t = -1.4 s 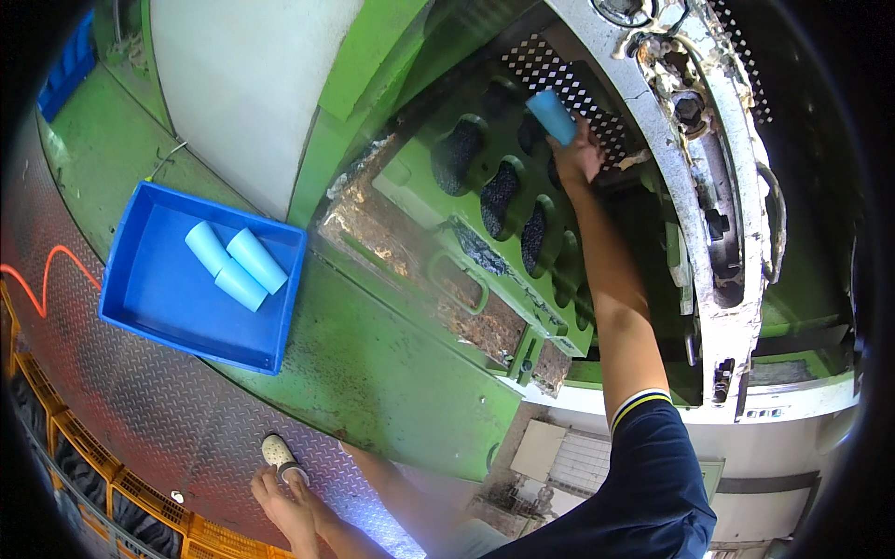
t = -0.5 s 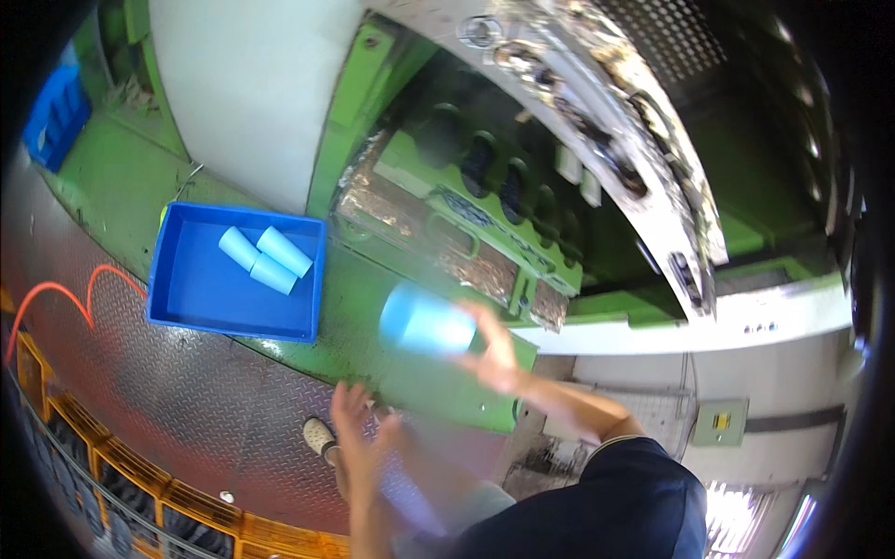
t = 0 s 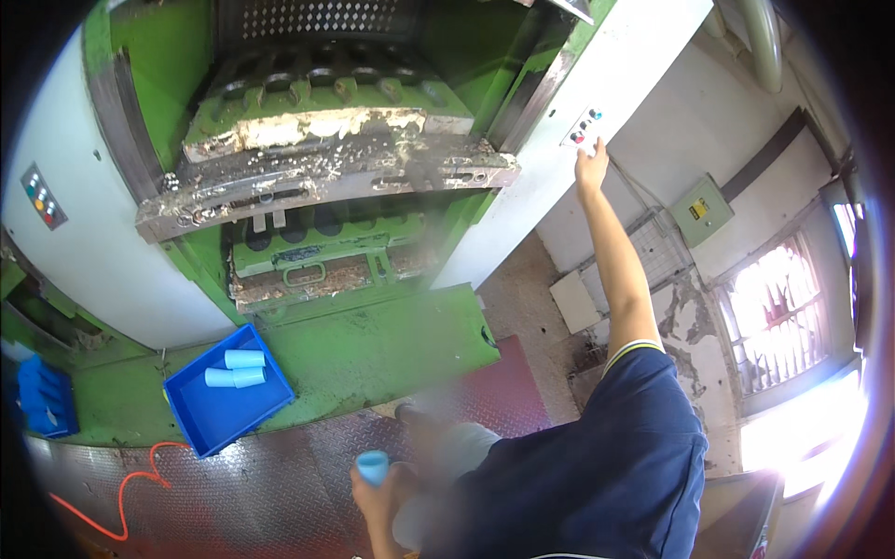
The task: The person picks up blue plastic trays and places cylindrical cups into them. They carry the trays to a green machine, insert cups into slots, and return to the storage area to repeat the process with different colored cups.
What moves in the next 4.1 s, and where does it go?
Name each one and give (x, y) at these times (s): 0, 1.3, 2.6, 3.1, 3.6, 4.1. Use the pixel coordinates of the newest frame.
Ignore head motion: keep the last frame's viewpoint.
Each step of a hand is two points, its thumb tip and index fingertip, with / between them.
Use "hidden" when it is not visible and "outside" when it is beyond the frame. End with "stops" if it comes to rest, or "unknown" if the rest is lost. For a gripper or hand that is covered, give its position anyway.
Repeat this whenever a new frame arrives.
blue plastic tray: (228, 390) (223, 395) (269, 473) (231, 535) hidden hidden
light blue cup: (372, 468) (256, 400) hidden hidden hidden hidden
left hand: (395, 473)/(361, 462) (322, 516)/(306, 525) outside outside unknown
right hand: (579, 149)/(594, 138) (275, 385)/(279, 378) (309, 445)/(314, 442) (257, 510)/(259, 507) (100, 519)/(103, 518) unknown

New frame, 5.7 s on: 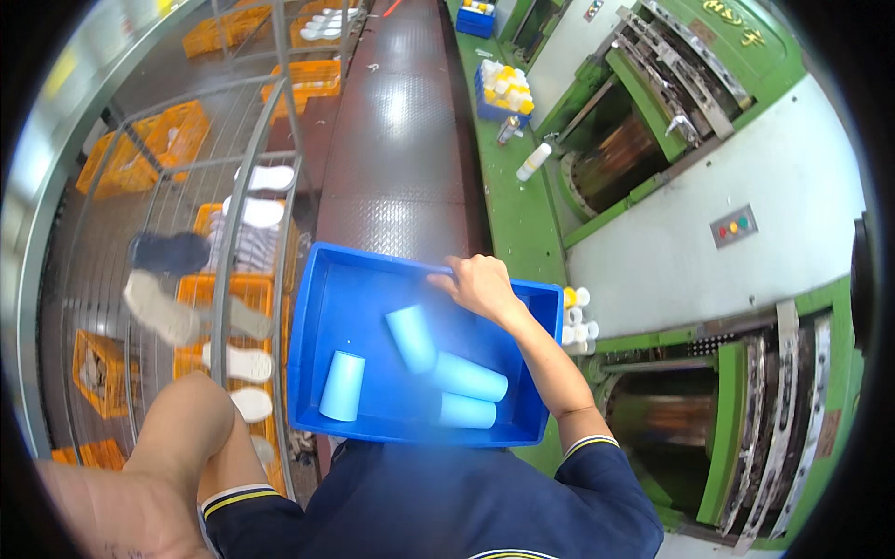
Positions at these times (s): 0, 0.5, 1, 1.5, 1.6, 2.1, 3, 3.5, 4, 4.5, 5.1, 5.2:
blue plastic tray: (424, 349) (429, 126) (383, 49) (330, 28) (318, 29) (251, 48) (191, 97) (187, 76) (206, 50) (223, 31) (247, 11) (250, 6)
light blue cup: (343, 386) (364, 139) (348, 64) hidden hidden hidden (183, 108) (167, 90) (185, 56) (203, 35) (231, 12) (235, 7)
right hand: (427, 278)/(448, 271) (440, 89)/(454, 93) (365, 29)/(373, 29) (314, 18)/(320, 18) (300, 21)/(305, 22) (229, 49)/(229, 49) (172, 93)/(171, 96) outside outside outside (276, 4)/(278, 6) outside

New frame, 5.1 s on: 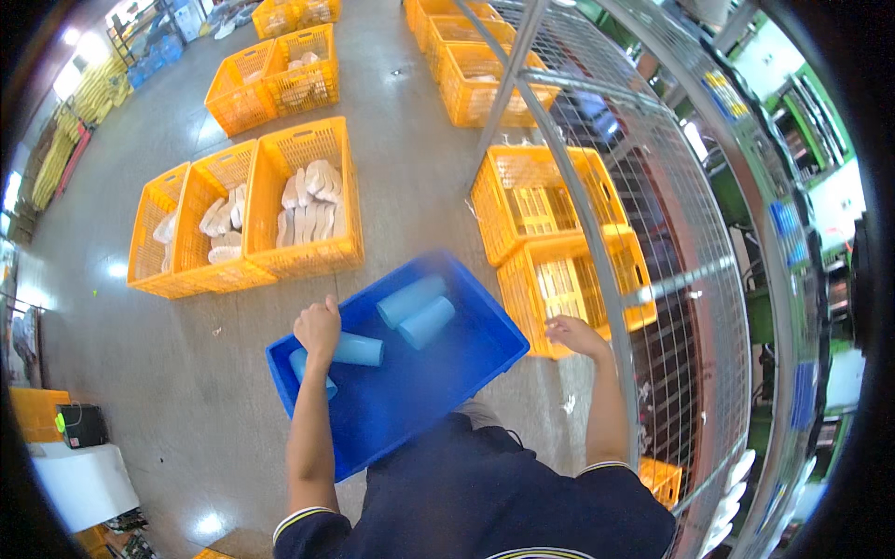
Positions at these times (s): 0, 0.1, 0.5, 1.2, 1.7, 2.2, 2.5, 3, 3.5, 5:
blue plastic tray: (399, 361) (391, 314) (385, 155) (377, 29) outside outside outside outside outside outside
light blue cup: (308, 370) (299, 323) (311, 157) (331, 27) outside outside outside outside outside outside
left hand: (329, 296)/(321, 316) (325, 246)/(316, 269) (342, 109)/(334, 124) (356, 9)/(348, 20) outside outside outside outside outside outside
right hand: (545, 330)/(547, 326) (520, 253)/(522, 248) (406, 101)/(406, 87) (402, 15)/(403, 9) outside outside outside outside outside outside

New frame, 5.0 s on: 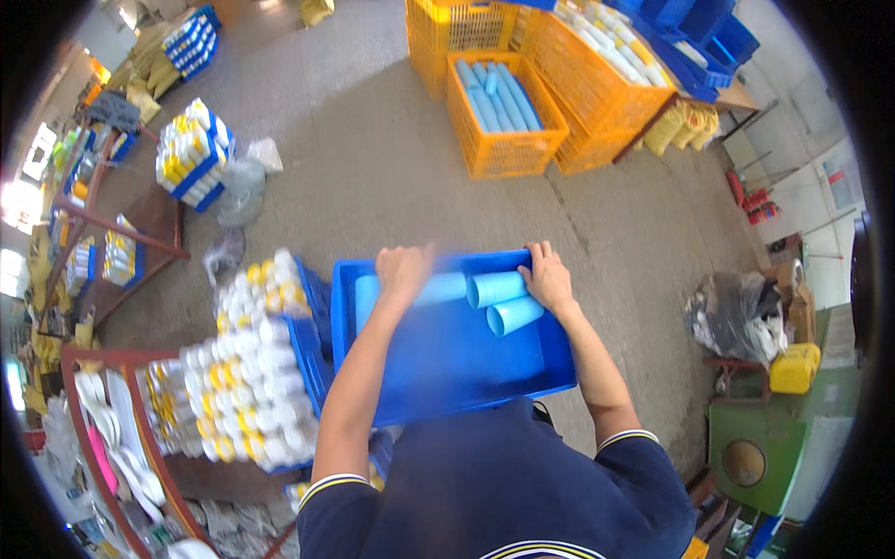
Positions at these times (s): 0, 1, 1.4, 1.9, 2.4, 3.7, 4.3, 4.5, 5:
blue plastic tray: (454, 335) (334, 38) (319, 5) outside outside outside stops
light blue cup: (365, 299) (299, 41) (293, 5) outside outside outside outside stops
left hand: (430, 246)/(412, 264) (314, 22)/(309, 34) (277, 13)/(265, 9) outside outside outside outside outside outside
right hand: (522, 267)/(528, 247) (375, 25)/(382, 21) outside outside outside outside outside outside outside

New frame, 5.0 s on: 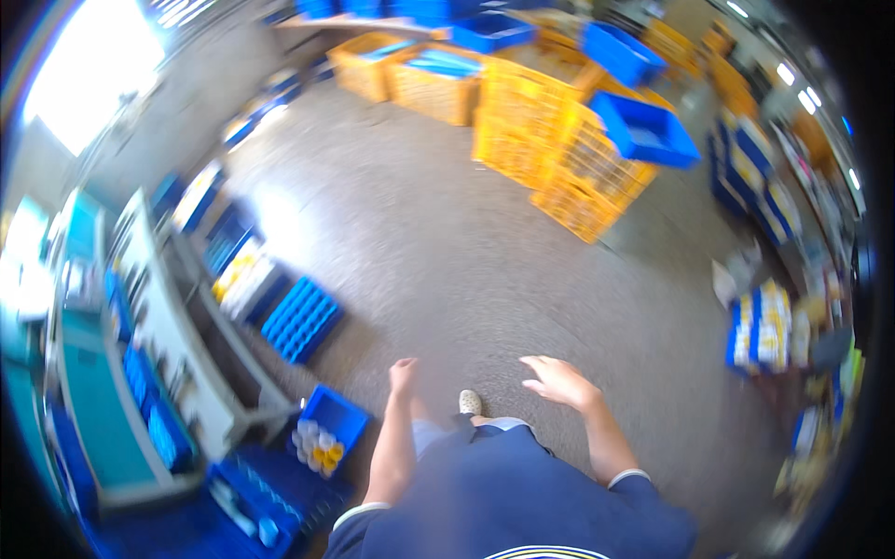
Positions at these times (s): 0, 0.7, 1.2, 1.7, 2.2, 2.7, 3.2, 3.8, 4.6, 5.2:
empty blue plastic tray: (645, 130) (645, 130) (644, 140) (695, 164) (648, 113) (584, 99) (581, 96) (503, 40) (490, 28) (508, 18)
blue tray of yellow and white cups: (622, 53) (622, 53) (622, 53) (622, 53) (622, 53) (622, 53) (622, 53) (625, 59) (590, 102) (583, 90)
stack of yellow and white cups: hidden hidden hidden hidden (604, 29) (604, 29) (604, 29) (606, 32) (592, 60) (599, 65)
stack of yellow and white cups: hidden hidden hidden hidden (612, 34) (612, 34) (612, 34) (613, 37) (590, 71) (597, 61)
stack of yellow and clear cups: hidden hidden hidden hidden (620, 38) (620, 38) (620, 38) (621, 44) (596, 94) (588, 87)
left hand: (414, 363)/(414, 362) (429, 313)/(427, 316) (484, 204)/(481, 209) (485, 215)/(484, 219) (623, 6)/(621, 3) (543, 27)/(543, 25) (545, 102)/(534, 100) (467, 36)/(460, 39) (465, 13)/(467, 5) (587, 75)/(580, 72)
right hand: (525, 385)/(525, 360) (600, 236)/(600, 225) (654, 174)/(658, 174) (686, 190)/(683, 181) (661, 170)/(659, 174) (612, 130)/(618, 137) (644, 88)/(646, 99) (655, 86)/(655, 89) (566, 115)/(561, 123) (599, 84)/(606, 79)

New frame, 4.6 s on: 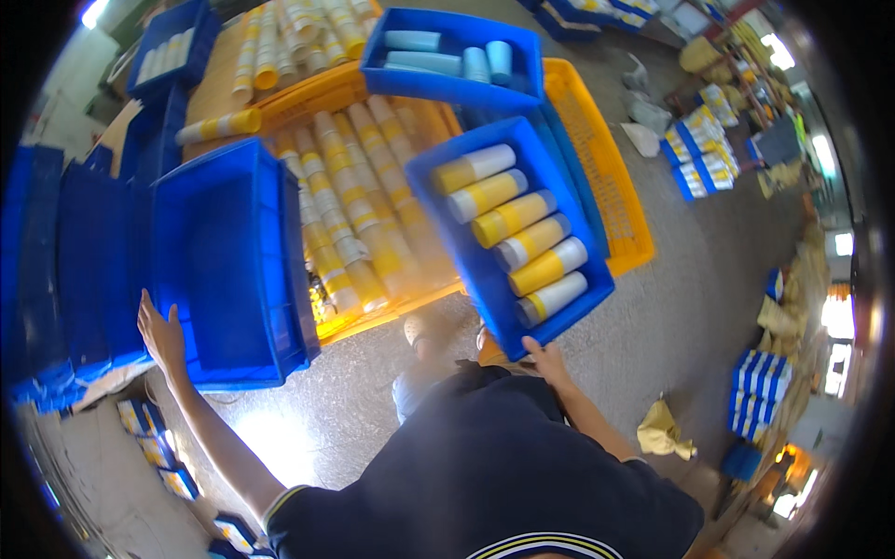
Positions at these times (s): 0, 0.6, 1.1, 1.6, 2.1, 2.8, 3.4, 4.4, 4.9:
stack of yellow and white cups: (473, 168) (490, 163) (478, 173) (434, 183) (421, 189) (443, 170) stops
stack of yellow and white cups: (487, 196) (508, 190) (508, 190) (508, 190) (477, 202) (461, 212) (466, 203) (452, 208) (452, 208)
stack of yellow and clear cups: (513, 218) (500, 228) (500, 228) (500, 228) (500, 228) (500, 228) (501, 226) (487, 250) (469, 260)
left hand: (171, 305)/(150, 287) (464, 180)/(436, 173) (445, 182)/(442, 173) (406, 190)/(405, 174) (396, 184)/(391, 174) (417, 222)/(410, 214) (430, 207)/(430, 192) (463, 248)/(467, 228) (444, 259)/(445, 241)
right hand: (530, 339)/(525, 344) (504, 193)/(506, 168) (485, 188)/(490, 147) (481, 179)/(486, 148) (475, 225)/(466, 193) (511, 208)/(520, 163) (502, 246)/(500, 219) (532, 245)/(533, 197) (522, 252)/(522, 225)

